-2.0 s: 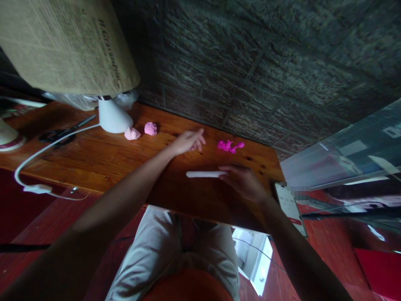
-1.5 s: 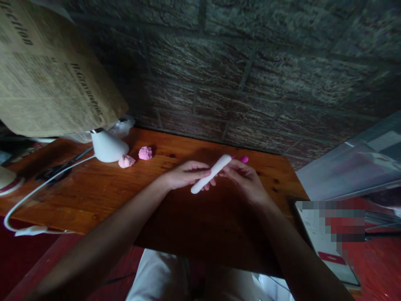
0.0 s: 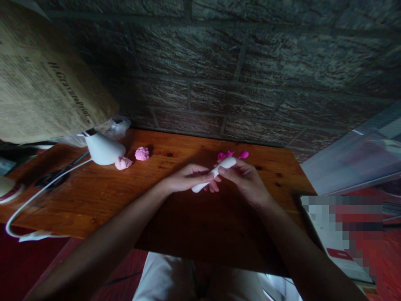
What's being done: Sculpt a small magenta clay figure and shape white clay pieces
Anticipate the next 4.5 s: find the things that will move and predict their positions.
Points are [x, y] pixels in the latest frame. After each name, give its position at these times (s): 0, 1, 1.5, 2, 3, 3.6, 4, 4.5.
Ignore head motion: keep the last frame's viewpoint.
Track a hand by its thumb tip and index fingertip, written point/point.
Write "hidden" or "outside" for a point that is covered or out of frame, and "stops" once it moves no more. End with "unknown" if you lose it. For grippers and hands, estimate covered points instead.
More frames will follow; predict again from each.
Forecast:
white modeling clay: [214, 174] [214, 174] [215, 172] [271, 160] [219, 174] [222, 187] [232, 183] [222, 193]
short white clay strip: hidden hidden hidden [192, 152] [186, 159] stops
left hand: [217, 177]/[220, 183] [213, 178]/[216, 173] [215, 174]/[216, 174] [197, 153]/[198, 154] [188, 150]/[190, 152] [186, 148]/[188, 150] [193, 165]/[194, 162] [185, 158]/[190, 157]
right hand: [219, 171]/[218, 164] [217, 179]/[211, 174] [217, 176]/[216, 175] [258, 150]/[257, 150] [212, 176]/[208, 177] [214, 171]/[214, 187] [227, 159]/[236, 189] [210, 176]/[203, 182]

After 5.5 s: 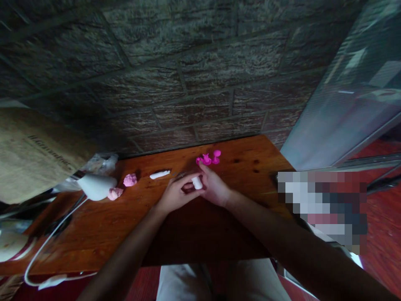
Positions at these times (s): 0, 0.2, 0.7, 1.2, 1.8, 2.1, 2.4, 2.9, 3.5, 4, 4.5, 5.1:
white modeling clay: [197, 182] [193, 177] [186, 176] [186, 175] [184, 176] stops
left hand: [201, 190]/[202, 174] [196, 186]/[196, 171] [189, 179]/[191, 171] [183, 175]/[189, 177] [185, 177]/[186, 186] [182, 177]/[184, 187] stops
right hand: [197, 158]/[182, 170] [193, 163]/[184, 175] [185, 173]/[183, 170] [182, 180]/[183, 174] [183, 176]/[183, 176] [181, 181]/[182, 176] [184, 178]/[184, 175] [215, 154]/[220, 150] [213, 157]/[214, 151] [215, 157]/[217, 151] [215, 157]/[213, 149] [217, 158]/[212, 150]

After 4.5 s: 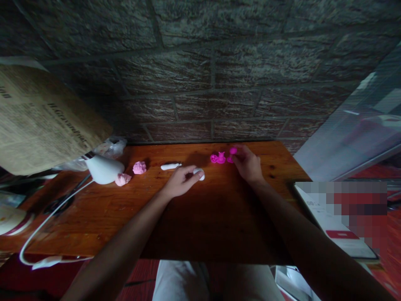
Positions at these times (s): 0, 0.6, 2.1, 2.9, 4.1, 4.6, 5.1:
right hand: [232, 156]/[231, 148] [233, 157]/[229, 148] [232, 158]/[227, 147] [230, 159]/[234, 146] [230, 159]/[229, 158] stops

